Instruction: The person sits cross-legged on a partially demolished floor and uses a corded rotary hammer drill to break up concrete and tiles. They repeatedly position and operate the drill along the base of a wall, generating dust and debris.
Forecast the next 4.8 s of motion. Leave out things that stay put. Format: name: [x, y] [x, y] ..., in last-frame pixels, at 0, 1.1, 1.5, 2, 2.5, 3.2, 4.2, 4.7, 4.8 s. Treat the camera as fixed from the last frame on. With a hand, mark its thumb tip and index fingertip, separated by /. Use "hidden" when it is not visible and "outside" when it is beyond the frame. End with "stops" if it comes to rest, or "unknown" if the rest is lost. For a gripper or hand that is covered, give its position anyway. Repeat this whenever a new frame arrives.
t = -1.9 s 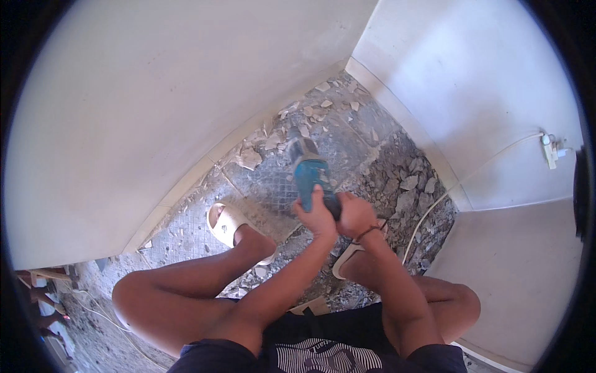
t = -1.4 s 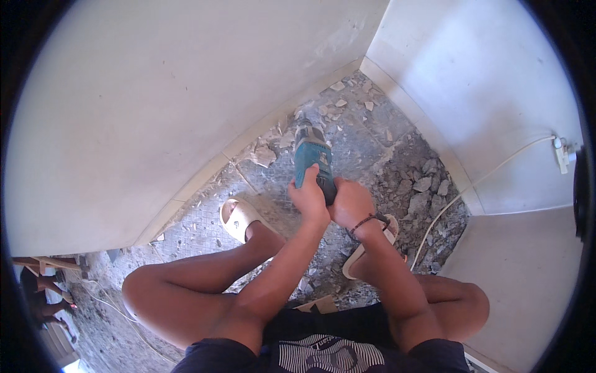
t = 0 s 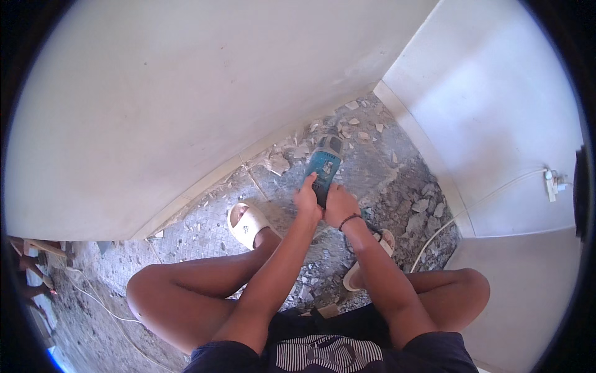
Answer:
teal corded rotary hammer drill: [324, 166] [324, 165] [314, 170] [322, 170] [339, 185] [321, 253] [292, 243] [299, 238] [299, 236]
left hand: [313, 175]/[312, 178] [312, 169]/[309, 175] [300, 174]/[303, 179] [314, 174]/[310, 182] [356, 193]/[342, 198] [331, 261]/[331, 265] [300, 249]/[296, 255] [310, 241]/[306, 249] [310, 241]/[306, 248]
right hand: [323, 208]/[333, 192] [326, 205]/[335, 194] [311, 207]/[321, 197] [321, 213]/[333, 194] [387, 220]/[382, 201] [356, 278]/[353, 265] [320, 266]/[318, 260] [328, 259]/[324, 251] [328, 256]/[324, 250]

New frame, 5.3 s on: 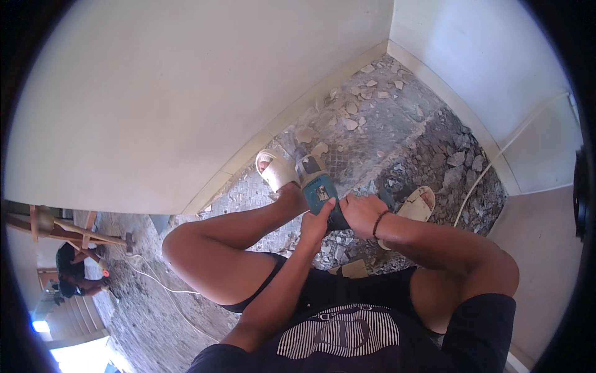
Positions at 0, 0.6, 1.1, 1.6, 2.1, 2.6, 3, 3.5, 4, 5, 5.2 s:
teal corded rotary hammer drill: [320, 191] [353, 162] [373, 131] [374, 131] [378, 125] [376, 126] [367, 130] [376, 160] [343, 146] [321, 134] [323, 133]
left hand: [333, 201]/[331, 208] [368, 164]/[371, 174] [386, 125]/[396, 132] [389, 126]/[395, 133] [391, 120]/[397, 127] [390, 121]/[395, 126] [381, 127]/[387, 132] [390, 164]/[390, 172] [352, 144]/[359, 154] [328, 129]/[333, 134] [331, 128]/[335, 134]
right hand: [357, 223]/[350, 207] [396, 179]/[384, 169] [405, 120]/[399, 122] [404, 122]/[398, 121] [404, 113]/[400, 113] [403, 112]/[399, 113] [395, 118]/[390, 117] [422, 183]/[407, 165] [395, 168]/[388, 158] [364, 156]/[364, 146] [364, 155]/[366, 145]

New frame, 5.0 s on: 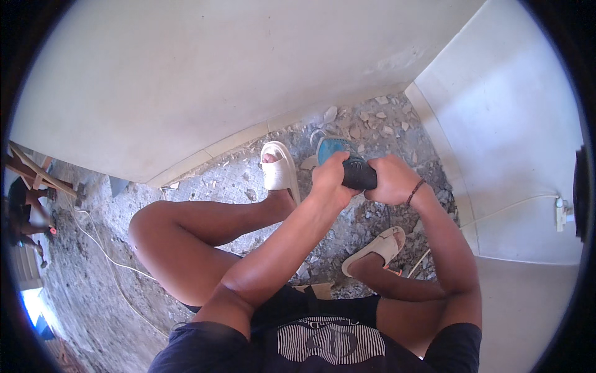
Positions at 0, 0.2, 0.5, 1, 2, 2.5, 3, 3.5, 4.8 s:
teal corded rotary hammer drill: [335, 155] [337, 154] [336, 158] [315, 167] [283, 160] [284, 160] [278, 154] [261, 141] [336, 162]
left hand: [345, 152]/[344, 157] [347, 153]/[346, 158] [339, 159]/[339, 163] [290, 161]/[282, 161] [252, 143]/[246, 143] [268, 149]/[263, 140] [264, 142]/[259, 127] [246, 126]/[245, 114] [340, 121]/[334, 116]
right hand: [372, 192]/[374, 182] [372, 191]/[375, 181] [365, 195]/[368, 186] [331, 206]/[338, 198] [278, 198]/[288, 193] [276, 200]/[290, 190] [258, 195]/[278, 185] [231, 178]/[259, 168] [324, 177]/[326, 172]

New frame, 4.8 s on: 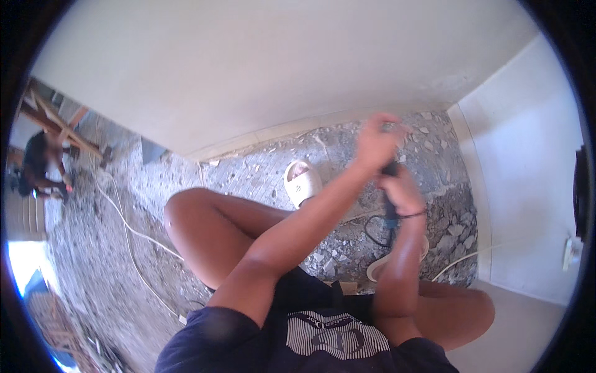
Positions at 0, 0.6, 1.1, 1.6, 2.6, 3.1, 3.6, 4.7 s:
teal corded rotary hammer drill: [389, 168] [411, 158] [347, 119] [316, 111] [298, 109] [280, 105] [283, 102] [324, 103]
left hand: [400, 130]/[393, 124] [398, 162]/[415, 135] [351, 122]/[362, 74] [317, 115]/[329, 67] [304, 106]/[307, 63] [291, 96]/[287, 52] [293, 93]/[282, 53] [338, 93]/[334, 51]
right hand: [376, 180]/[376, 176] [408, 175]/[413, 153] [368, 120]/[361, 105] [340, 109]/[322, 92] [326, 95]/[324, 94] [316, 82]/[300, 77] [314, 76]/[296, 71] [363, 81]/[341, 69]

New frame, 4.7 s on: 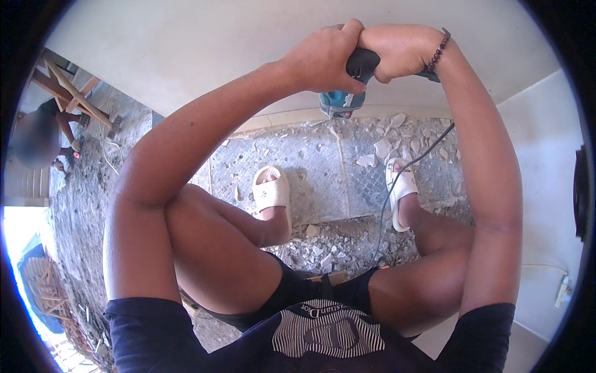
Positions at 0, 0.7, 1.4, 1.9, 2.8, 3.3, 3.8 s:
teal corded rotary hammer drill: [344, 93] [326, 96] [330, 94] [329, 99] [319, 104] [235, 112] [220, 106]
left hand: [360, 84]/[360, 40] [338, 86]/[338, 43] [342, 83]/[344, 39] [344, 87]/[348, 45] [330, 99]/[332, 40] [241, 106]/[234, 57] [227, 94]/[211, 52]
right hand: [387, 76]/[366, 61] [364, 75]/[351, 67] [375, 74]/[357, 61] [372, 80]/[353, 66] [356, 80]/[350, 76] [260, 88]/[259, 84] [242, 80]/[240, 75]

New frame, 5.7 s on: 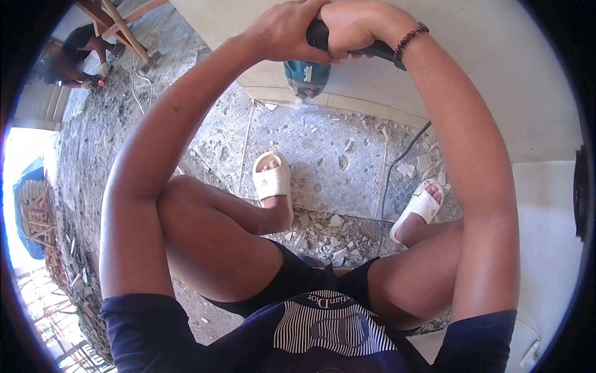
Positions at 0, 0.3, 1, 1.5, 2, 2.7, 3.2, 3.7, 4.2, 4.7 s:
teal corded rotary hammer drill: [308, 69] [311, 68] [326, 88] [341, 82] [340, 82] [336, 72] [338, 73] [343, 79] [374, 84] [383, 102]
left hand: [335, 59]/[327, 9] [335, 56]/[329, 12] [354, 76]/[359, 32] [368, 68]/[371, 22] [368, 71]/[368, 25] [360, 60]/[358, 16] [363, 61]/[362, 16] [374, 72]/[374, 28] [400, 76]/[409, 32] [411, 92]/[420, 52]

